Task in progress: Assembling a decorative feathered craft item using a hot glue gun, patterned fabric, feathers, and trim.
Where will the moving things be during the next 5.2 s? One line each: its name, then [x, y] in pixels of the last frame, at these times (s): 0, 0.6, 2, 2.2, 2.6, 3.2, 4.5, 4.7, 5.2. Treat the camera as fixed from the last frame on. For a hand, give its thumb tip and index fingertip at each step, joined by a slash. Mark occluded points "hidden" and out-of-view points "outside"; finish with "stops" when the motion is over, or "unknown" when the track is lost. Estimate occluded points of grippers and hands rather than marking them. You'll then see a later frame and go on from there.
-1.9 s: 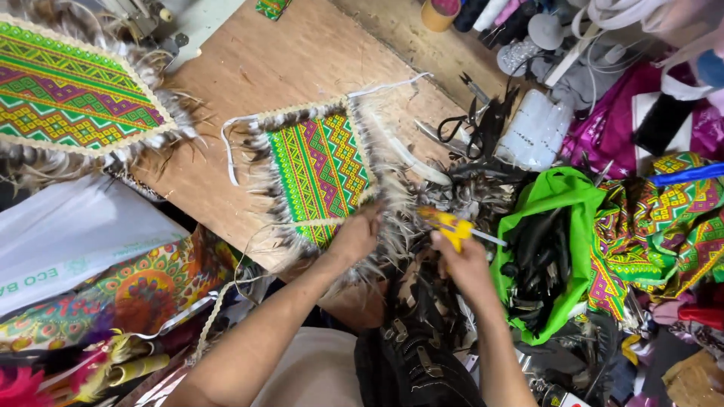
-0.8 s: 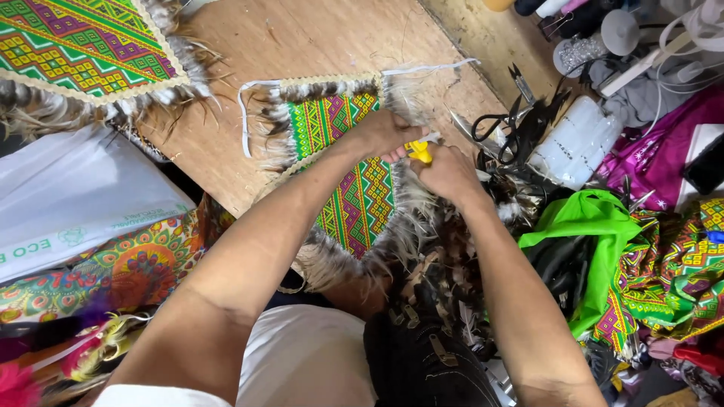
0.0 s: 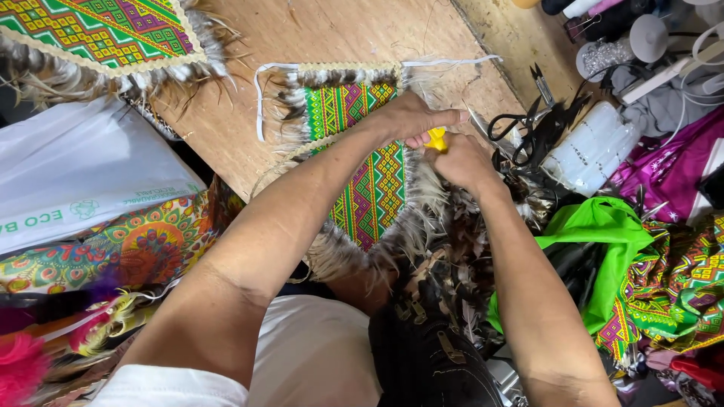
yellow hot glue gun: [437, 139] [435, 140] [438, 152] [439, 154] [441, 161] [439, 168] [437, 194] stops
beige scalloped trim strip: [305, 149] [304, 149] [376, 182] [372, 182] [373, 184] [374, 185] [337, 162] stops
left hand: [468, 120]/[436, 135] [466, 123]/[435, 135] [461, 136]/[432, 143] [458, 138]/[429, 140] [459, 145]/[428, 146] [461, 153]/[427, 151] [451, 178]/[427, 176] [452, 180]/[428, 179] [448, 183]/[427, 181]
right hand: [419, 162]/[430, 163] [420, 162]/[430, 164] [423, 166]/[432, 167] [424, 172]/[430, 172] [432, 182]/[432, 180] [432, 189]/[431, 187] [430, 214]/[431, 212] [430, 217]/[432, 216] [428, 220]/[431, 220]

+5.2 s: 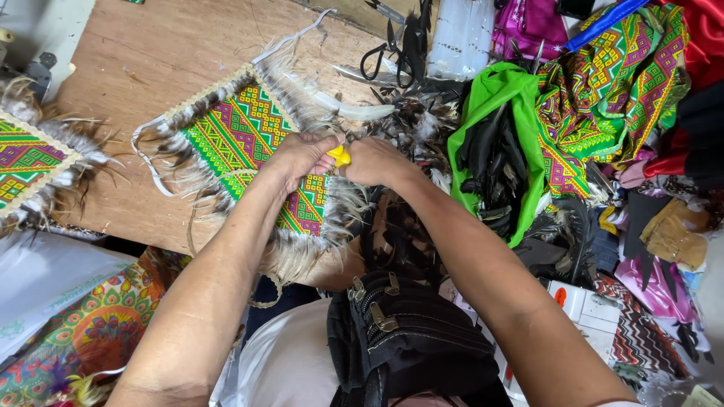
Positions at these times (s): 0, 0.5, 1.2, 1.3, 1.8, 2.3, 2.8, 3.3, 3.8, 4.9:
yellow hot glue gun: [338, 156] [386, 34] outside stops
beige scalloped trim strip: [240, 173] [253, 167] [183, 195] [278, 182] [309, 204] [332, 201] [343, 201] [338, 205] [326, 237] [327, 245]
left hand: [343, 136]/[333, 146] [248, 120]/[250, 118] [271, 176]/[264, 166] [269, 189]/[265, 172] [295, 171]/[296, 174] [306, 136]/[293, 133] [308, 136]/[287, 120] [296, 165]/[310, 147] [292, 176]/[315, 150] [301, 193]/[328, 177]
right hand: [344, 177]/[354, 176] [377, 45]/[381, 45] [319, 114]/[321, 139] [301, 161]/[307, 180] [321, 183]/[322, 189] [337, 179]/[329, 200] [340, 184]/[338, 203] [337, 186]/[332, 209] [342, 192]/[340, 207] [338, 195]/[339, 209]

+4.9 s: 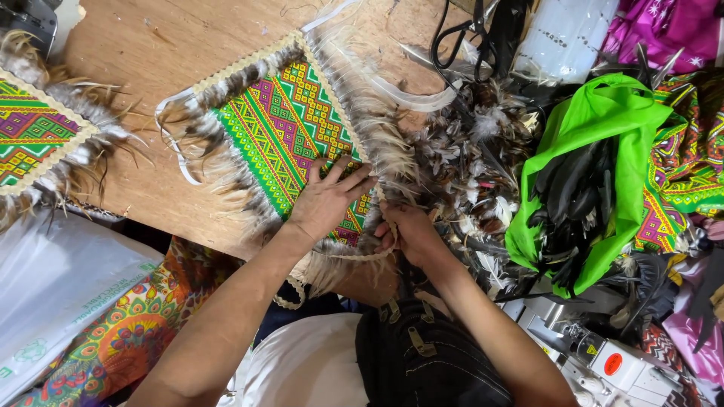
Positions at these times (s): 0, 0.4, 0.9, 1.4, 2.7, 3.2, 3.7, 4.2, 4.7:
black scissors: [467, 36] [467, 36] [467, 36] [467, 36] [467, 36] [478, 29] [552, 20] [568, 237] [465, 289]
beige scalloped trim strip: [362, 257] [361, 256] [359, 254] [358, 254] [347, 266] [230, 231] [283, 214] [315, 244] [303, 218]
left hand: [339, 194]/[372, 180] [336, 193]/[368, 175] [336, 182]/[366, 159] [315, 155]/[347, 125] [324, 196]/[328, 191] [258, 221]/[259, 214] [265, 212]/[263, 201] [408, 233]/[409, 226] [405, 245]/[402, 241]
right hand: [381, 202]/[378, 214] [380, 203]/[378, 214] [380, 202]/[378, 214] [380, 203]/[376, 214] [393, 200]/[398, 210] [473, 43]/[500, 46] [545, 39]/[564, 33] [566, 239]/[574, 214] [476, 289]/[468, 282]

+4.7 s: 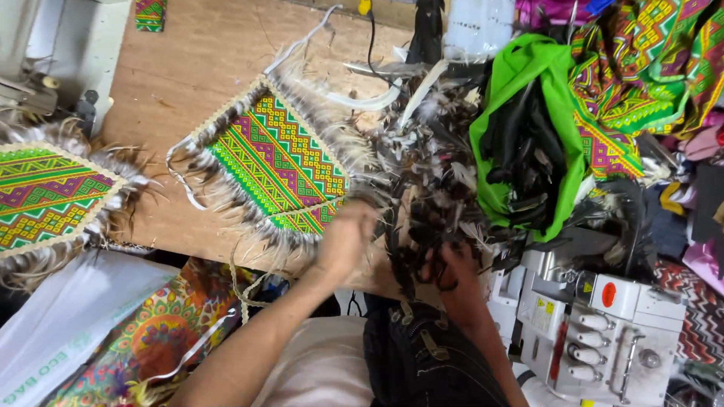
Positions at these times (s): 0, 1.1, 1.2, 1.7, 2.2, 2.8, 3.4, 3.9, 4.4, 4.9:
black scissors: [439, 251] [396, 152] [390, 146] [370, 150] [379, 151] [380, 122] [434, 170] [436, 201] [426, 203] [425, 206]
beige scalloped trim strip: [283, 215] [275, 224] [279, 224] [286, 237] [290, 243] [275, 249] [287, 234] [283, 235] [286, 235] [290, 234]
left hand: [376, 222]/[375, 221] [346, 206]/[352, 195] [347, 207]/[352, 194] [347, 208]/[349, 194] [352, 203]/[353, 196] [316, 180]/[310, 180] [347, 175]/[334, 180] stops
right hand: [449, 248]/[443, 246] [392, 156]/[393, 163] [387, 152]/[390, 157] [372, 149]/[381, 151] [383, 153]/[387, 157] [378, 122]/[369, 126] [442, 167]/[423, 170] [440, 199]/[425, 201] [430, 203]/[421, 208] [430, 206]/[416, 206]

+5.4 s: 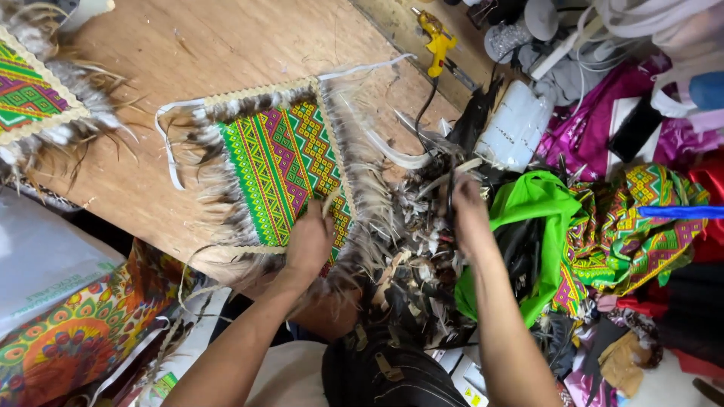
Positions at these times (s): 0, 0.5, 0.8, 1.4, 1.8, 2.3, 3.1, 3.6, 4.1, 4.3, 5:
yellow hot glue gun: [437, 43] [437, 43] [437, 43] [437, 43] [437, 43] [437, 43] [437, 43] [437, 43] [467, 40] [524, 30] [387, 147]
black scissors: [456, 187] [397, 51] [389, 17] [396, 25] stops
beige scalloped trim strip: [251, 249] [201, 262] [202, 268] [196, 265] [193, 273] [195, 298] [181, 323] [174, 324] [185, 310] [183, 310] [23, 178]
left hand: [327, 219]/[322, 213] [284, 250]/[279, 245] [285, 239]/[280, 246] [288, 252]/[278, 254] [285, 261]/[276, 263] [264, 274]/[256, 278] [249, 286]/[240, 290] [232, 289]/[233, 294] [246, 276]/[250, 272] [251, 272]/[246, 269] [149, 59]/[138, 110]
right hand: [445, 185]/[450, 177] [394, 69]/[413, 45] [396, 33]/[401, 9] [341, 159]/[338, 157] [339, 155]/[336, 154] [339, 147]/[335, 149] [348, 154]/[346, 155] [442, 65]/[447, 61] [474, 46]/[473, 43] [504, 56]/[528, 44] [368, 163]/[372, 160]

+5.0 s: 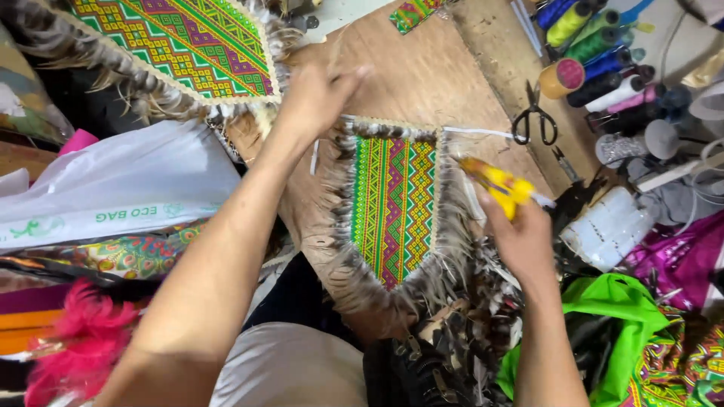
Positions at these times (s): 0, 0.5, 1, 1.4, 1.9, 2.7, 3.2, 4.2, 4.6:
yellow hot glue gun: [503, 188] [402, 96] [449, 120] [452, 130] [440, 133] [391, 104] stops
beige scalloped trim strip: [262, 119] [272, 237] [307, 154] [312, 152] [323, 151] [299, 171] [313, 160] [313, 164] hidden
left hand: [369, 72]/[345, 101] [376, 74]/[373, 86] [363, 126]/[346, 127] [361, 132]/[355, 138] [370, 132]/[370, 137] [410, 81]/[387, 89] [408, 91]/[392, 100] stops
right hand: [485, 193]/[485, 194] [394, 108]/[402, 105] [434, 126]/[435, 140] [435, 134]/[437, 150] [425, 138]/[428, 154] [380, 111]/[392, 119] [376, 113]/[389, 124] stops

